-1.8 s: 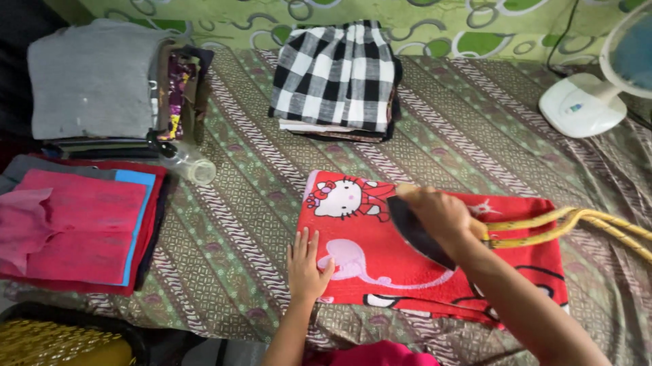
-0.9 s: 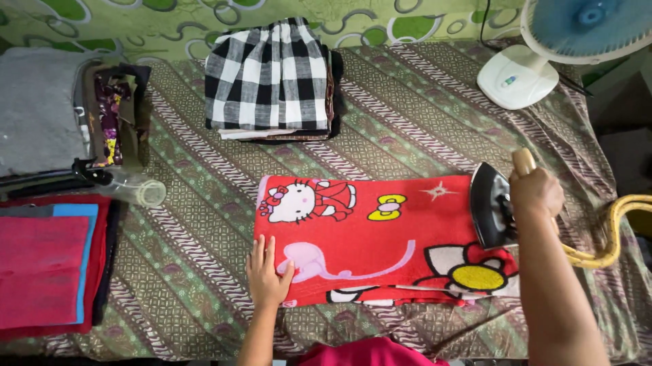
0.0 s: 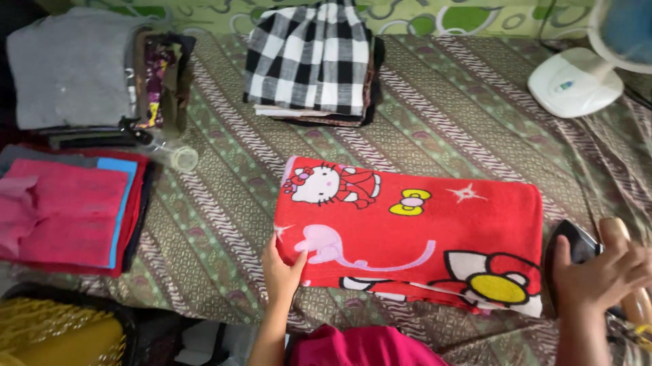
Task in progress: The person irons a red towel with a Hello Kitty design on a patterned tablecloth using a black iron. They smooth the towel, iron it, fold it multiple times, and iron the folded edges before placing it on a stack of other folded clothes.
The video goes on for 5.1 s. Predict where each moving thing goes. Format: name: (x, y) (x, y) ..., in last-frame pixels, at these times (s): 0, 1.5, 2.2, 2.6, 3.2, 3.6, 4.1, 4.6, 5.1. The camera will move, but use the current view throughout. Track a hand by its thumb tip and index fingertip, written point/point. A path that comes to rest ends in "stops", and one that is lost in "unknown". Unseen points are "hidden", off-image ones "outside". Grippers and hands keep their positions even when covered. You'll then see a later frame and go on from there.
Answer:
red Hello Kitty towel: (407, 234) (412, 231) (406, 230) (407, 227) (404, 237) (409, 159) (388, 224) (387, 221) (389, 218)
left hand: (305, 253)/(277, 236) (297, 220)/(290, 218) (365, 276)/(376, 285) (385, 264)/(388, 265) (376, 280)/(379, 259) (361, 183)/(353, 156) (355, 259)/(347, 251) (358, 212)/(338, 196) (340, 213)/(330, 201)
right hand: (558, 239)/(612, 236) (316, 207)/(322, 190) (405, 196)/(407, 174) (399, 204)/(408, 191) (437, 206)/(416, 207) (456, 172)/(459, 136) (428, 259)/(428, 262) (434, 202)/(440, 199) (443, 205)/(461, 202)

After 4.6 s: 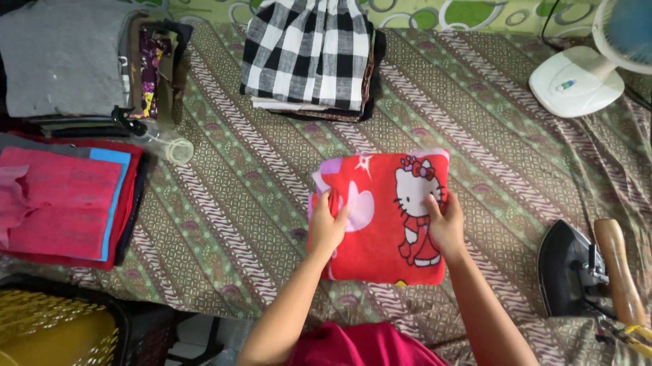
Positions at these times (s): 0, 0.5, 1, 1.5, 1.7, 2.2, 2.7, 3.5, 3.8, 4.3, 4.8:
black iron with wooden handle: (583, 272) (583, 272) (583, 272) (583, 272) (583, 272) (583, 272) (583, 272) (579, 269) (547, 285) (502, 261) (390, 208)
left hand: (349, 208)/(330, 192) (331, 210)/(322, 197) (316, 255)/(315, 257) (325, 218)/(316, 207) (343, 178)/(322, 176) (340, 174)/(325, 160) (378, 200)/(366, 172) (431, 248)/(428, 209) (421, 247)/(418, 209) (353, 236)/(330, 205) (347, 248)/(316, 214)
right hand: (427, 198)/(433, 196) (437, 202)/(454, 198) (434, 252)/(442, 256) (438, 222)/(455, 209) (424, 172)/(443, 162) (405, 169)/(429, 148) (370, 220)/(393, 185) (574, 256)/(607, 280) (547, 272)/(568, 277) (515, 261)/(542, 257) (366, 187)/(396, 177)

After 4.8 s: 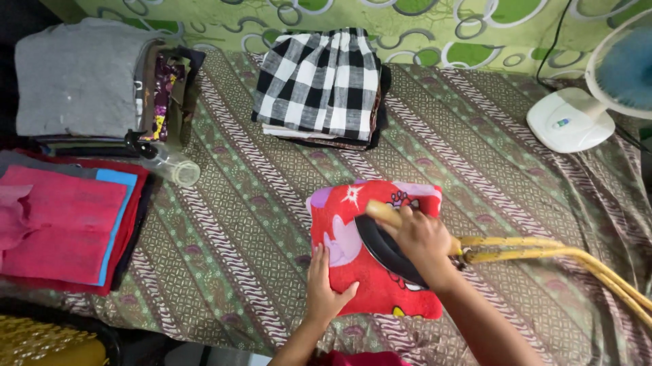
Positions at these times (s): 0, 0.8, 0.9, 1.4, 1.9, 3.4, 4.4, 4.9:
black iron with wooden handle: (401, 244) (413, 266) (426, 281) (446, 245) (427, 199) (335, 219) (463, 316) (539, 296)
left hand: (356, 283)/(325, 248) (346, 278)/(331, 250) (345, 279)/(331, 250) (345, 280)/(331, 251) (345, 281)/(332, 252) (317, 296)/(293, 270) (349, 299)/(345, 269) (383, 318)/(399, 294)
right hand: (378, 223)/(407, 213) (392, 251)/(422, 250) (409, 265)/(441, 268) (447, 232)/(473, 229) (416, 164)/(438, 165) (312, 200)/(333, 197) (467, 298)/(490, 309) (540, 258)/(574, 289)

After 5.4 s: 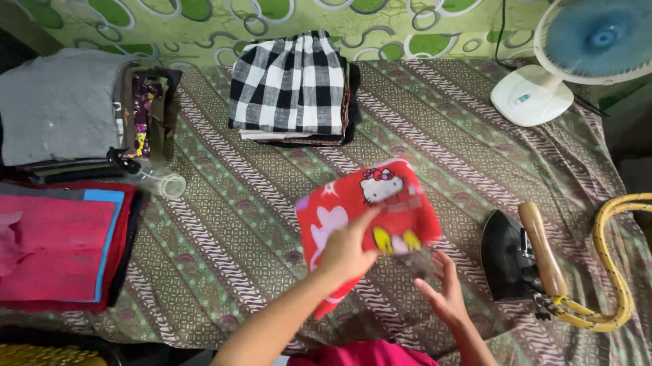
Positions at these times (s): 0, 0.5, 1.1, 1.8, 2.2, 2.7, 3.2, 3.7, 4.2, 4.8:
red Hello Kitty towel: (362, 226) (368, 246) (355, 249) (355, 249) (355, 249) (355, 249) (355, 249) (359, 255) (355, 252) (324, 194)
black iron with wooden handle: (520, 258) (520, 258) (519, 257) (401, 228) (354, 211) (378, 203) (413, 284) (484, 287) (496, 269) (496, 269)
left hand: (379, 248)/(379, 212) (314, 240)/(314, 241) (393, 231)/(375, 197) (331, 263)/(304, 242) (327, 268)/(309, 245) (322, 272)/(309, 250) (319, 273)/(305, 252) (318, 264)/(307, 260) (323, 255)/(325, 248) (337, 258)/(341, 247)
right hand: (421, 280)/(437, 251) (438, 250)/(458, 231) (514, 233)/(543, 251) (398, 226)/(416, 217) (335, 196)/(350, 185) (357, 190)/(376, 178) (414, 292)/(421, 285) (479, 283)/(491, 278) (441, 271)/(433, 253) (407, 214)/(364, 214)

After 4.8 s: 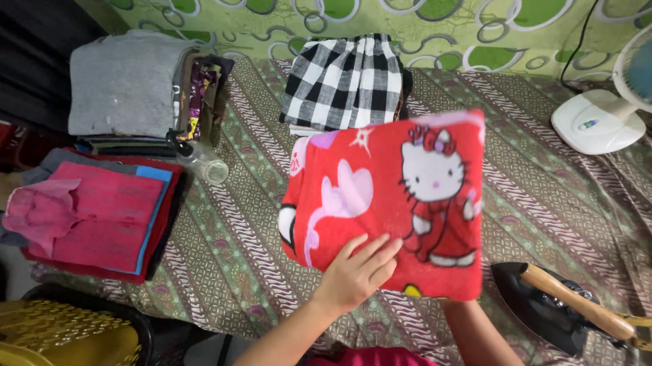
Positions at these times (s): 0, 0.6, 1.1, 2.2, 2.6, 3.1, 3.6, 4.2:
red Hello Kitty towel: (387, 203) (371, 227) (357, 128) (337, 54) (314, 64) stops
left hand: (388, 268)/(393, 258) (353, 236)/(318, 218) (331, 169)/(306, 145) (317, 104)/(302, 81) (312, 200)/(301, 182) (268, 269)/(261, 254) (260, 280)/(251, 264) (262, 271)/(252, 252)
right hand: (457, 232)/(410, 226) (414, 251)/(417, 236) (406, 173)/(418, 142) (383, 106)/(396, 101) (338, 194)/(344, 186) (281, 266)/(277, 246) (266, 280)/(260, 261) (272, 269)/(264, 248)

